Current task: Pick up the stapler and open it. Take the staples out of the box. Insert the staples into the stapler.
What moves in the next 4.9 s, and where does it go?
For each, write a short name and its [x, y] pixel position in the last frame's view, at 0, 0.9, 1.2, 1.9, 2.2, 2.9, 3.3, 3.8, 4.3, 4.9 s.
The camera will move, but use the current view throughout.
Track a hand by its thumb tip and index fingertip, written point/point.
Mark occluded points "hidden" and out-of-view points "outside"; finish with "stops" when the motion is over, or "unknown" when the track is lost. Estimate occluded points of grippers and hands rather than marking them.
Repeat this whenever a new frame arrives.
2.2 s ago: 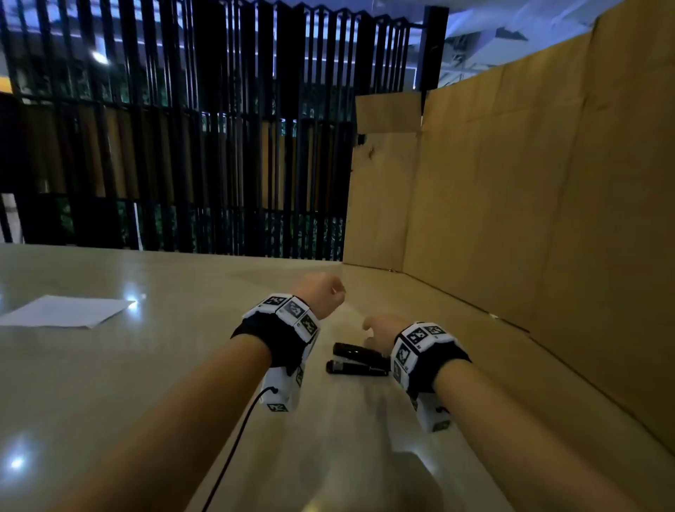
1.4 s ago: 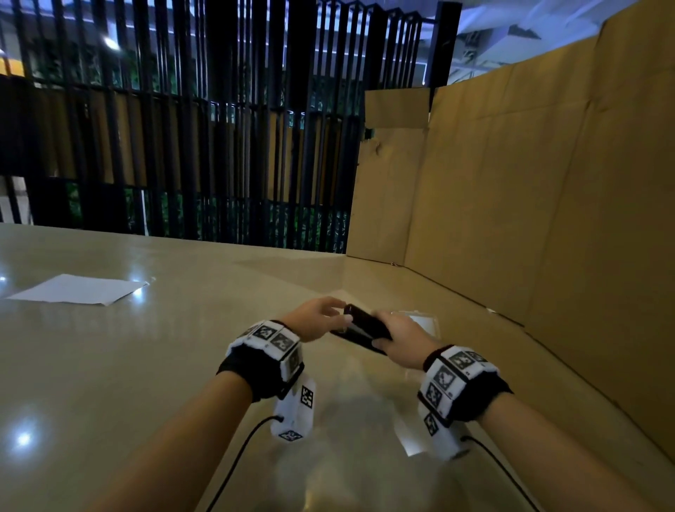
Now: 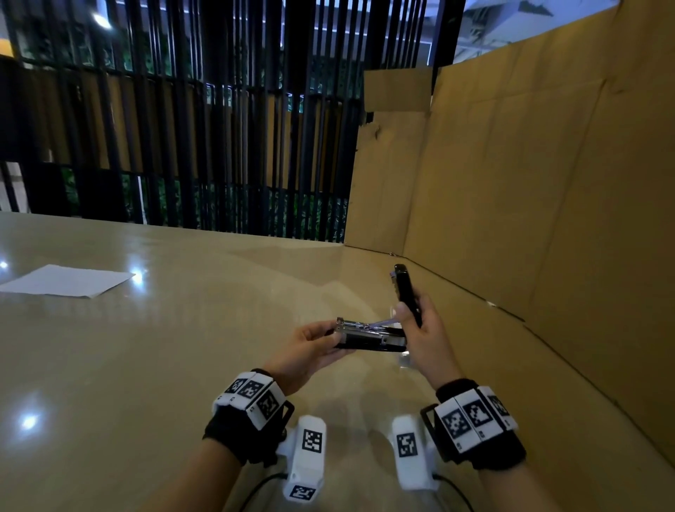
black stapler: [384, 327] [405, 332] [386, 342] [329, 318] [315, 315] [315, 320] [316, 315] [327, 323] [329, 324] [331, 304]
strip of staples: hidden hidden hidden hidden hidden hidden [410, 313] [384, 313] [364, 341] hidden
left hand: [341, 337]/[351, 327] [352, 366]/[358, 345] [372, 359]/[377, 331] [335, 320]/[342, 320] [318, 315]/[328, 318] [321, 320]/[328, 320] [323, 315]/[330, 322] [338, 322]/[344, 326] [331, 316]/[338, 325] [327, 307]/[345, 311]
right hand: [396, 301]/[398, 282] [444, 305]/[431, 298] [423, 306]/[401, 301] [448, 323]/[439, 318] [423, 334]/[415, 338] [408, 338]/[412, 340] [410, 310]/[409, 319] [386, 320]/[387, 309] [371, 340]/[364, 335] [336, 319]/[332, 303]

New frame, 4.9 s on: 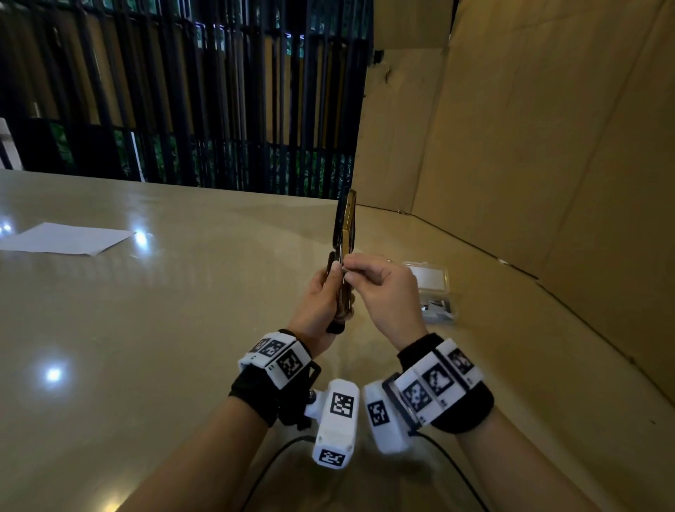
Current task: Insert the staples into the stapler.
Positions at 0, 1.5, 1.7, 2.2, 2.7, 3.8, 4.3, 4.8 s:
black stapler: [342, 259] [321, 245] [320, 244] [322, 244] [342, 269] [301, 282] [292, 280] [288, 276]
strip of staples: hidden [345, 268] [343, 270] [347, 280] hidden hidden hidden [353, 296]
left hand: [338, 262]/[356, 267] [331, 251]/[333, 248] [331, 251]/[333, 245] [336, 257]/[325, 247] [348, 266]/[342, 248] [275, 245]/[322, 261] [265, 243]/[306, 263] [262, 238]/[297, 258]
right hand: [348, 274]/[343, 257] [339, 273]/[353, 276] [339, 274]/[352, 277] [348, 285]/[351, 277] [359, 285]/[357, 280] [349, 272]/[338, 275] [342, 285]/[335, 276] [356, 298]/[339, 280]

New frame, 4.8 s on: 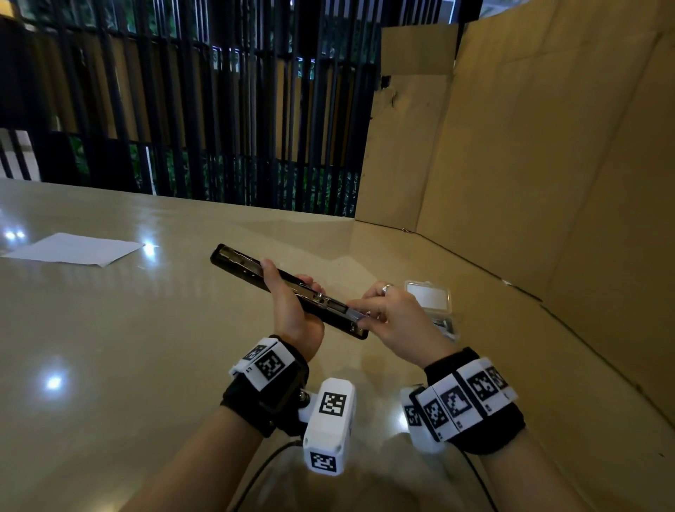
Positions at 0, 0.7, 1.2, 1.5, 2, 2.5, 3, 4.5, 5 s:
black stapler: [292, 292] [307, 303] [309, 303] [318, 301] [326, 305] [327, 304] [330, 306] [337, 309] [330, 301]
strip of staples: [355, 315] [355, 345] [347, 340] [343, 334] [347, 335] [343, 343] [342, 345] [352, 351] [353, 335]
left hand: [268, 255]/[302, 275] [294, 251]/[318, 291] [299, 250]/[321, 293] [308, 243]/[327, 291] [321, 247]/[339, 299] [329, 246]/[341, 302] [330, 245]/[343, 302] [337, 250]/[353, 308] [320, 243]/[346, 294]
right hand: [358, 316]/[341, 298] [355, 344]/[333, 331] [354, 350]/[337, 331] [345, 342]/[329, 320] [352, 348]/[336, 325] [342, 350]/[331, 330] [344, 354]/[334, 329] [360, 357]/[344, 332] [355, 342]/[342, 317]

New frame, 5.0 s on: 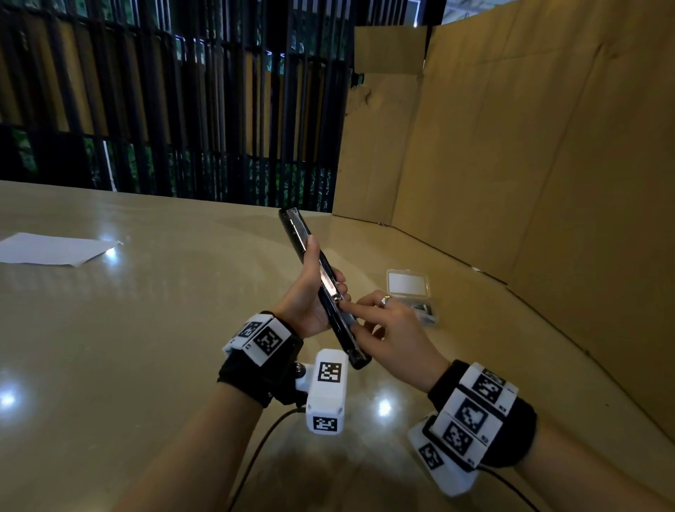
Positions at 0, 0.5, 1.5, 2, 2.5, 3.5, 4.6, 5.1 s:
black stapler: [325, 288] [309, 265] [294, 262] [306, 265] [303, 263] [283, 269] stops
strip of staples: [347, 319] [351, 293] hidden hidden hidden [391, 391] hidden [372, 286]
left hand: [314, 234]/[340, 281] [286, 225]/[325, 257] [280, 240]/[326, 260] [317, 258]/[340, 272] [318, 248]/[336, 270] [271, 245]/[304, 269] [270, 245]/[307, 267] [263, 246]/[303, 266]
right hand: [350, 324]/[337, 302] [367, 306]/[358, 301] [347, 281]/[365, 306] [339, 284]/[350, 303] [341, 286]/[353, 295] [385, 367]/[380, 363] [375, 326]/[374, 327] [365, 293]/[356, 279]

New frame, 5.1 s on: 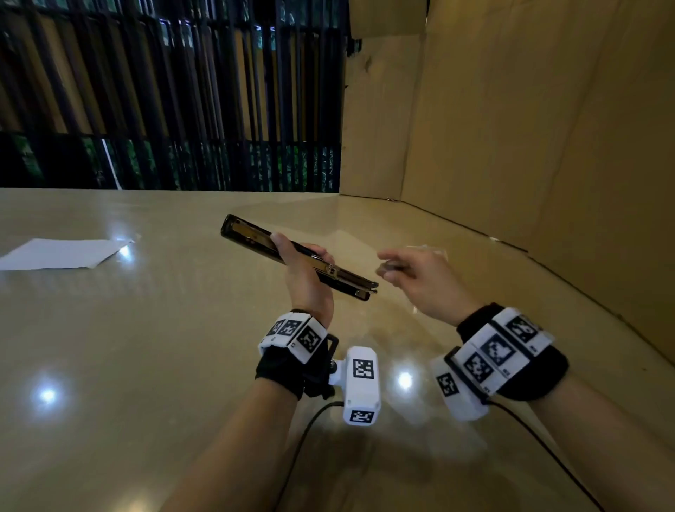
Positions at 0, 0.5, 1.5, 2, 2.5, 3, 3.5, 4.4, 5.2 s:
black stapler: [301, 258] [302, 256] [304, 259] [296, 263] [283, 264] [280, 265] [290, 269] [291, 264] [297, 265]
strip of staples: [391, 266] [363, 271] [376, 279] [368, 281] [355, 279] [353, 281] [360, 284] [364, 278] [367, 282]
strip of staples: hidden hidden hidden hidden hidden hidden [407, 273] hidden [382, 253]
left hand: [275, 233]/[318, 251] [281, 232]/[328, 246] [272, 234]/[321, 249] [265, 239]/[313, 253] [253, 241]/[299, 253] [250, 241]/[295, 254] [258, 245]/[302, 257] [257, 240]/[304, 251] [265, 241]/[311, 254]
right hand: [385, 273]/[374, 260] [361, 275]/[349, 257] [412, 257]/[384, 253] [451, 279]/[440, 283] [428, 286]/[420, 285] [425, 276]/[426, 283] [414, 280]/[408, 270] [422, 335]/[402, 326] [379, 254]/[379, 257]

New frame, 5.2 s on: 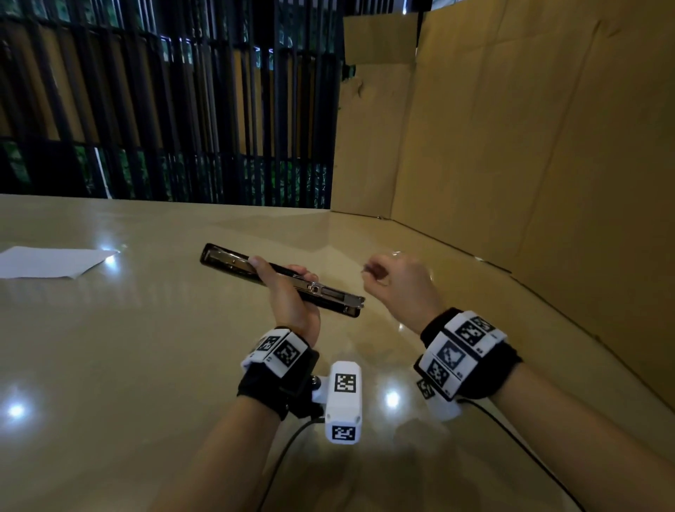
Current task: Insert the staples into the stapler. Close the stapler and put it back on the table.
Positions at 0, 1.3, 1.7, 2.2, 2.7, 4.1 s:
black stapler: [284, 281] [283, 274] [276, 274] [305, 275] [335, 274] [356, 287]
strip of staples: [352, 300] [352, 293] [348, 283] hidden hidden hidden
strip of staples: [368, 271] [338, 289] [331, 280] hidden hidden hidden
left hand: [252, 256]/[297, 270] [254, 249]/[299, 264] [237, 250]/[286, 260] [302, 243]/[308, 258] [302, 247]/[331, 265] [339, 272]/[339, 269]
right hand: [365, 272]/[364, 275] [361, 278]/[329, 272] [355, 306]/[343, 278] [359, 280]/[356, 271] [377, 276]/[375, 279] [369, 306]/[361, 267]

